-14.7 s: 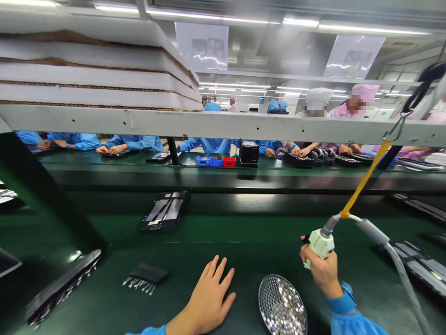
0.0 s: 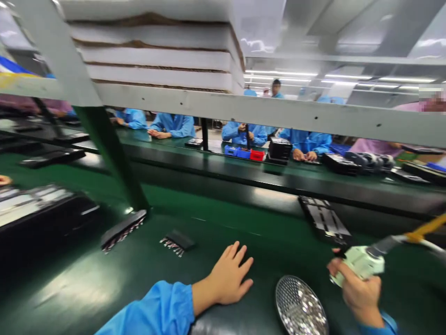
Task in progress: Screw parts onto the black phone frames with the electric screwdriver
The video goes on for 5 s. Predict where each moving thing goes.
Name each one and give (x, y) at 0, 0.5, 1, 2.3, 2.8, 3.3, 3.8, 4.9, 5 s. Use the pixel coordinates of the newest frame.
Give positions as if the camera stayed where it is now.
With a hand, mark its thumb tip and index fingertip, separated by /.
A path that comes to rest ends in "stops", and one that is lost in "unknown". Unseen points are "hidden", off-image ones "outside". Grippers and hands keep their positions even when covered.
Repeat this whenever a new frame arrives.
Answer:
white electric screwdriver: (361, 263) (371, 259) (438, 267) (423, 266) (430, 263) (422, 271) (368, 282) (330, 281) (328, 281)
black phone frame with silver panels: (324, 219) (324, 219) (326, 215) outside outside outside outside outside outside
small black part with wires: hidden hidden hidden (173, 237) (226, 253) (261, 275) hidden hidden hidden
left hand: (251, 284)/(252, 259) (252, 263)/(251, 256) (315, 237)/(313, 227) (197, 251)/(195, 248) (227, 254)/(225, 255) (265, 281)/(268, 283) (263, 309)/(268, 283) (268, 327)/(269, 296) (268, 328)/(270, 297)
right hand: (332, 255)/(340, 258) (345, 252)/(347, 251) (406, 262)/(410, 268) (379, 254)/(385, 249) (377, 252)/(388, 253) (372, 258)/(380, 255) (328, 276)/(328, 261) (303, 283)/(300, 268) (302, 282)/(300, 268)

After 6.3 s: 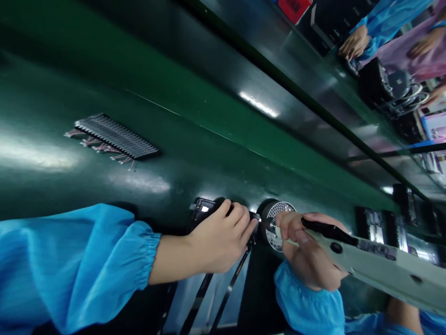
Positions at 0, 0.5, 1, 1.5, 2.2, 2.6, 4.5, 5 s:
white electric screwdriver: (369, 261) (364, 259) (386, 265) (399, 275) (382, 260) (409, 283) hidden hidden
black phone frame with silver panels: (211, 276) (210, 276) (212, 276) (218, 275) (219, 273) (217, 276) (208, 278) (227, 279)
left hand: (250, 244)/(256, 217) (250, 244)/(256, 218) (251, 246)/(255, 218) (250, 245)/(255, 219) (250, 245)/(255, 219) (249, 245)/(252, 218) (250, 247)/(252, 220) (248, 246)/(252, 228)
right hand: (300, 230)/(313, 219) (298, 229)/(309, 223) (321, 238)/(339, 223) (333, 240)/(346, 230) (322, 231)/(333, 224) (339, 247)/(356, 232) unknown

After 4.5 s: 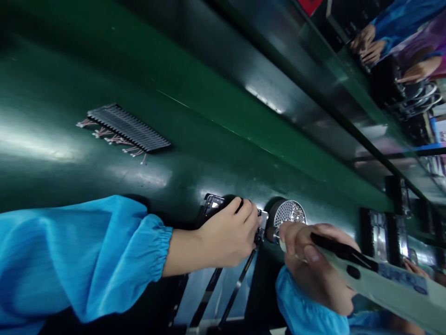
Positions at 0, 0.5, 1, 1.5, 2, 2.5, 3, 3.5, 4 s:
white electric screwdriver: hidden hidden hidden outside (413, 215) (395, 207) (371, 191) (365, 189) (372, 188)
black phone frame with silver panels: (220, 272) (245, 274) outside hidden outside (353, 124) outside stops
left hand: (258, 242)/(259, 216) (256, 242)/(260, 224) (252, 239)/(256, 225) (253, 237)/(260, 228) (209, 281)/(228, 265) (244, 136)/(249, 115) (242, 171)/(246, 155) (236, 167)/(239, 148) (239, 169)/(241, 151)

